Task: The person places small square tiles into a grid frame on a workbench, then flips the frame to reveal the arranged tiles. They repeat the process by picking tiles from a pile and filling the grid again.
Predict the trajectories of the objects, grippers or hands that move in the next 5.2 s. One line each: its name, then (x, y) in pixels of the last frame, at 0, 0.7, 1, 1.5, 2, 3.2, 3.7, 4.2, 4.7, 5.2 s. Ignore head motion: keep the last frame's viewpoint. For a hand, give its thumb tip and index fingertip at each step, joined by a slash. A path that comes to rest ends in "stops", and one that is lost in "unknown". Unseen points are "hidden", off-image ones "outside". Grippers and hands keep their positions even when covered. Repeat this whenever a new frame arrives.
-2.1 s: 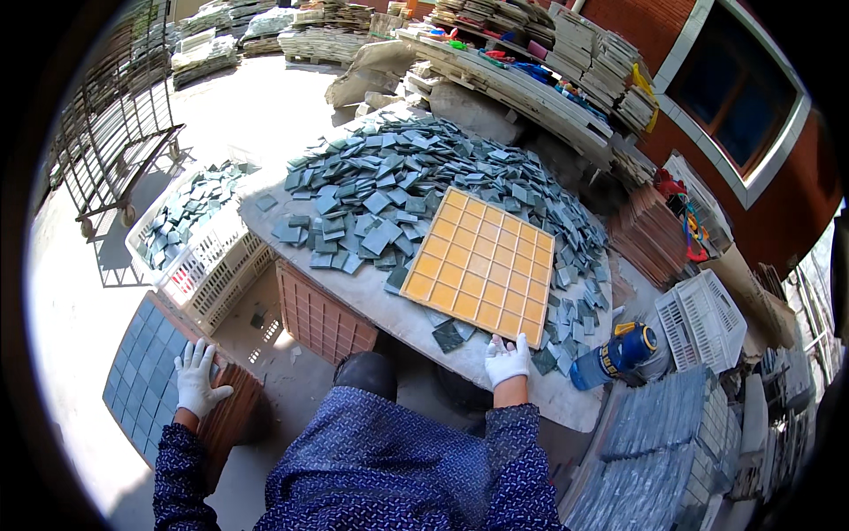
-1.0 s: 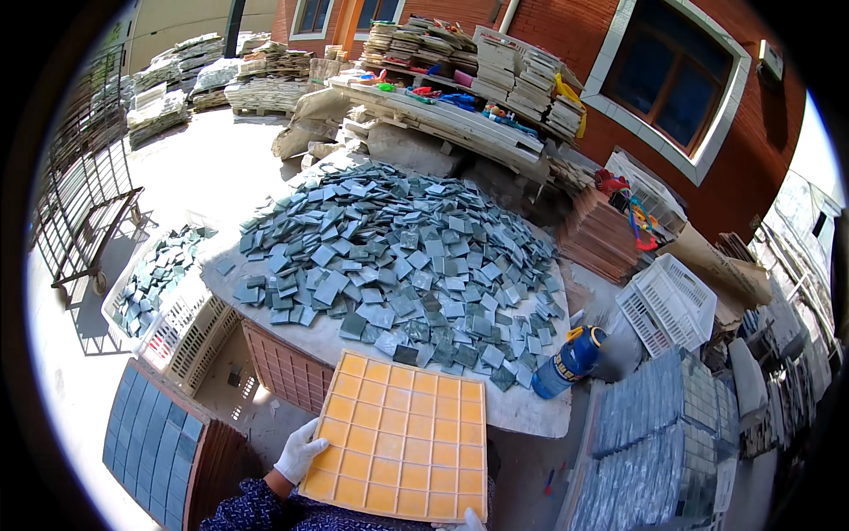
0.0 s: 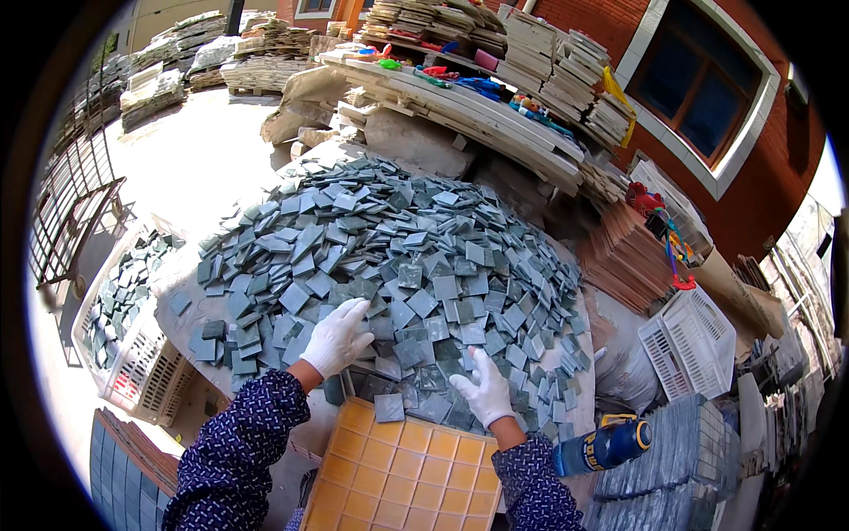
yellow grid tray: (405, 481) (405, 481) (405, 481) (405, 481) (405, 481) (405, 481) (405, 481) (409, 481) (408, 502) (408, 502)
left hand: (370, 338)/(367, 304) (422, 266)/(409, 248) (404, 269)/(394, 254) (424, 279)/(423, 274) (431, 303)/(427, 289) (410, 379)/(405, 350) (403, 511)/(403, 465) (346, 528)/(320, 484) (416, 434)/(417, 394) outside/(357, 513)
right hand: (454, 381)/(474, 353) (456, 286)/(468, 250) (458, 284)/(479, 256) (452, 297)/(459, 277) (446, 309)/(452, 296) (442, 374)/(448, 344) (422, 507)/(431, 479) outside/(503, 520) (434, 427)/(443, 399) outside/(467, 511)

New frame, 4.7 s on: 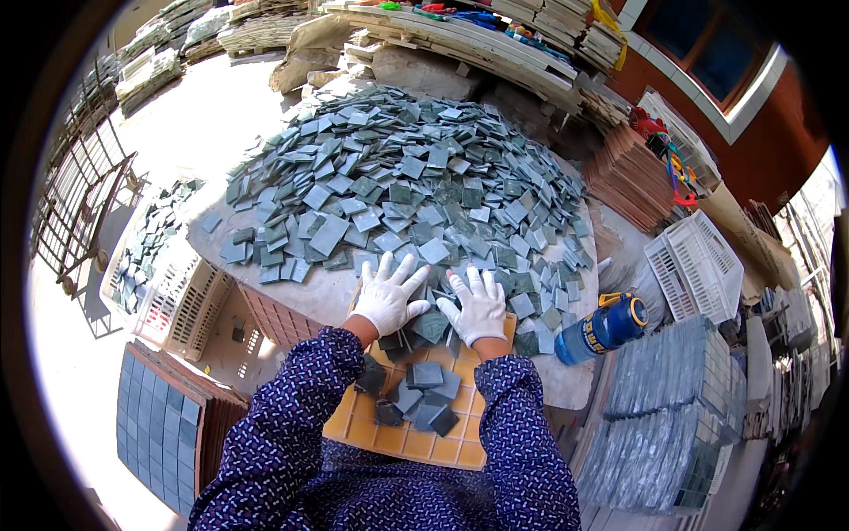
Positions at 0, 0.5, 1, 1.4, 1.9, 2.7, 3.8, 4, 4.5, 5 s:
dark green square tile: hidden (367, 372) (367, 376) (340, 391) (344, 390) (337, 424) hidden hidden hidden (334, 421)
dark green square tile: (444, 421) (444, 421) (453, 423) (471, 430) (472, 432) (472, 455) hidden hidden hidden hidden
green veined square tile: hidden (389, 414) (389, 414) (389, 414) (389, 414) (389, 414) (366, 429) (351, 435) (366, 433) hidden
gray-green square tile: hidden hidden (432, 420) (432, 420) (432, 420) (432, 420) (451, 446) (451, 449) (445, 451) (444, 453)
left hand: (426, 310)/(427, 272) (370, 429)/(371, 392) (355, 393)/(365, 354) (339, 398)/(336, 388) (340, 405)/(333, 374) (332, 440)/(337, 414) (363, 446)/(369, 412) (344, 452)/(351, 420) (357, 447)/(362, 421) (409, 415)/(403, 379)
right hand: (442, 304)/(450, 278) (465, 417)/(475, 392) (449, 436)/(467, 411) (466, 443)/(482, 417) (469, 445)/(487, 419) (472, 468)/(477, 446) (460, 446)/(462, 432) (454, 459)/(457, 439) (443, 462)/(447, 440) (431, 420)/(460, 393)

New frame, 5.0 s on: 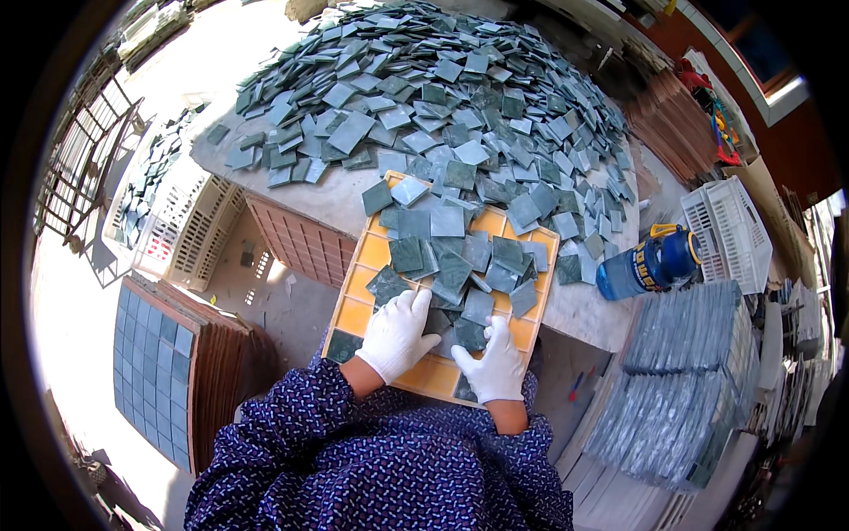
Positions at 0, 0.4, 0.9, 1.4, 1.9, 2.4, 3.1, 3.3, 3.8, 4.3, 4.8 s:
gray-green square tile: (432, 320) (405, 371) stops
dark green square tile: (470, 335) (448, 383) (438, 381) stops
pale blue-green square tile: (451, 336) (451, 336) (451, 336) (451, 336) (451, 336) (455, 328) (456, 347) (457, 346) (457, 346) (456, 346) (425, 343)
gray-green square tile: hidden (393, 302) (393, 302) (393, 302) (393, 302) (397, 289) (416, 335) (417, 345) (414, 346) (427, 346) (428, 345)
left hand: (432, 341)/(428, 297) (394, 389)/(407, 357) (407, 389)/(414, 360) (403, 387)/(413, 359) (416, 415)/(436, 377) (390, 319)/(385, 278) (404, 350)/(412, 318) (412, 352)/(418, 328) (406, 365)/(411, 329) (438, 359)/(443, 317) (421, 358)/(427, 331)
right hand: (457, 349)/(491, 319) (448, 401)/(457, 373) (434, 396)/(446, 373) (441, 398)/(445, 369) (442, 386)/(453, 358) (460, 343)/(467, 320) (455, 369)/(464, 338) (455, 367)/(466, 331) (471, 356)/(473, 335) (474, 343)/(469, 339) (434, 390)/(459, 326)

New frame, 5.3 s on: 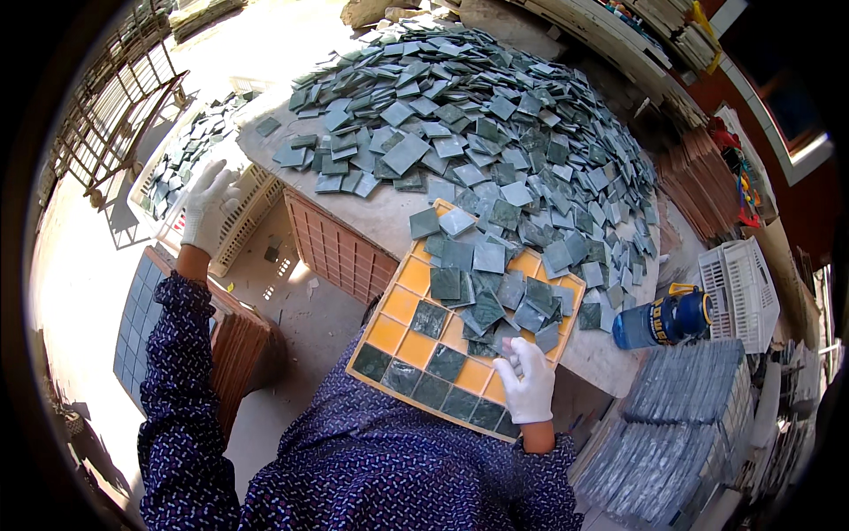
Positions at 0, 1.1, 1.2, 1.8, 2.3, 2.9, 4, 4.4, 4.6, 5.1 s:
green white-flecked square tile: (428, 319) (428, 319) (428, 319) (420, 345) (416, 352) (452, 360) stops
dark green square tile: hidden (400, 354) (401, 353) (387, 338) hidden hidden (420, 347) stops
left hand: (225, 176)/(228, 165) (392, 367)/(406, 333) (393, 368)/(407, 334) (375, 354)/(385, 321) (396, 362)/(412, 332) (467, 341)/(484, 325) (479, 398)/(496, 371) (478, 414)/(493, 399) (477, 410)/(497, 386) (481, 398)/(501, 377)
right hand: (494, 362)/(510, 337) (464, 390)/(473, 365) (460, 385)/(468, 359) (418, 369)/(434, 334) (424, 364)/(433, 338) (517, 355)/(525, 339) (515, 409)/(525, 389) (531, 412)/(542, 399) (531, 415)/(541, 400) (517, 407)/(531, 391)

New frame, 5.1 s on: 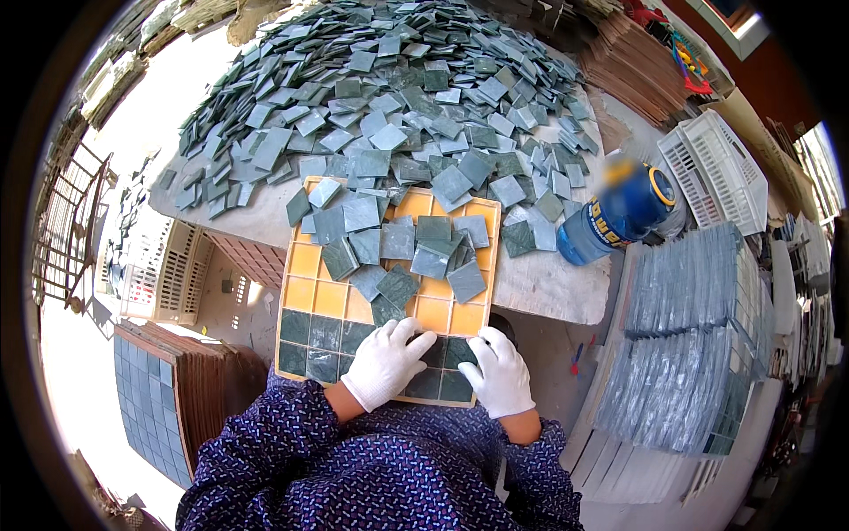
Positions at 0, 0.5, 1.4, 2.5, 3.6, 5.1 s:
gray-green square tile: (466, 281) (466, 281) (469, 282) (433, 340) hidden hidden
left hand: (419, 366)/(431, 337) (404, 367)/(408, 346) (400, 322)/(389, 274) (428, 365)/(433, 316) (427, 339)/(433, 303) (369, 319)/(373, 295)
right hand: (465, 365)/(474, 343) (455, 363)/(456, 346) (468, 297)/(491, 269) (455, 355)/(461, 324) (467, 315)/(473, 289) (401, 334)/(399, 315)

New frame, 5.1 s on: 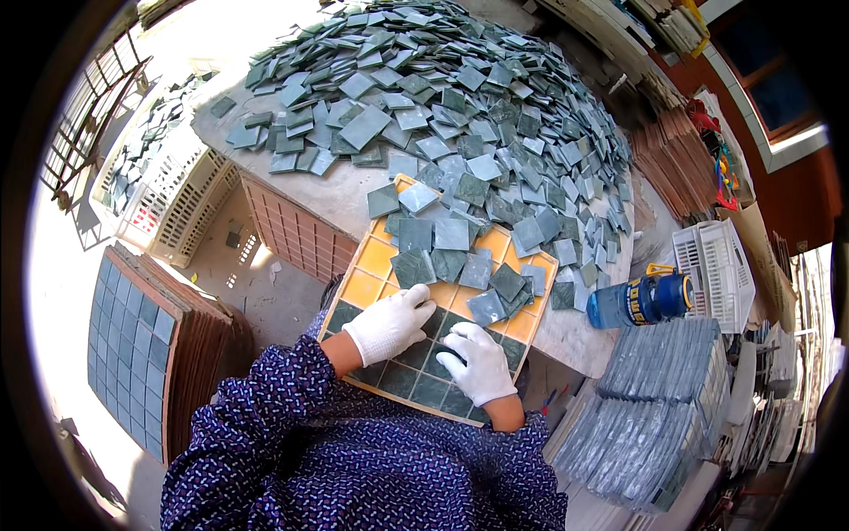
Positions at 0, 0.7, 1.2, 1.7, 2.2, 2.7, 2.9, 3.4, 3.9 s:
dark green square tile: (413, 269) (367, 282) (370, 291) (375, 293) (369, 290) (363, 287) stops
blue-gray mottled square tile: (475, 271) (421, 267) (405, 302) (405, 308) (407, 335) hidden hidden hidden hidden
left hand: (422, 330)/(432, 308) (360, 299)/(367, 262) (359, 308)/(373, 274) (363, 310)/(378, 277) (382, 327)/(381, 295) (138, 160)/(139, 149) (210, 150)/(216, 138) (371, 336)/(383, 288) (397, 307)/(402, 271)
right hand: (447, 350)/(451, 333) (433, 279)/(424, 260) (422, 299)/(420, 289) (408, 310)/(418, 294) (423, 326)/(427, 312) (421, 256)/(419, 220) (428, 260)/(428, 228) (414, 301)/(413, 279) (444, 284)/(460, 247)

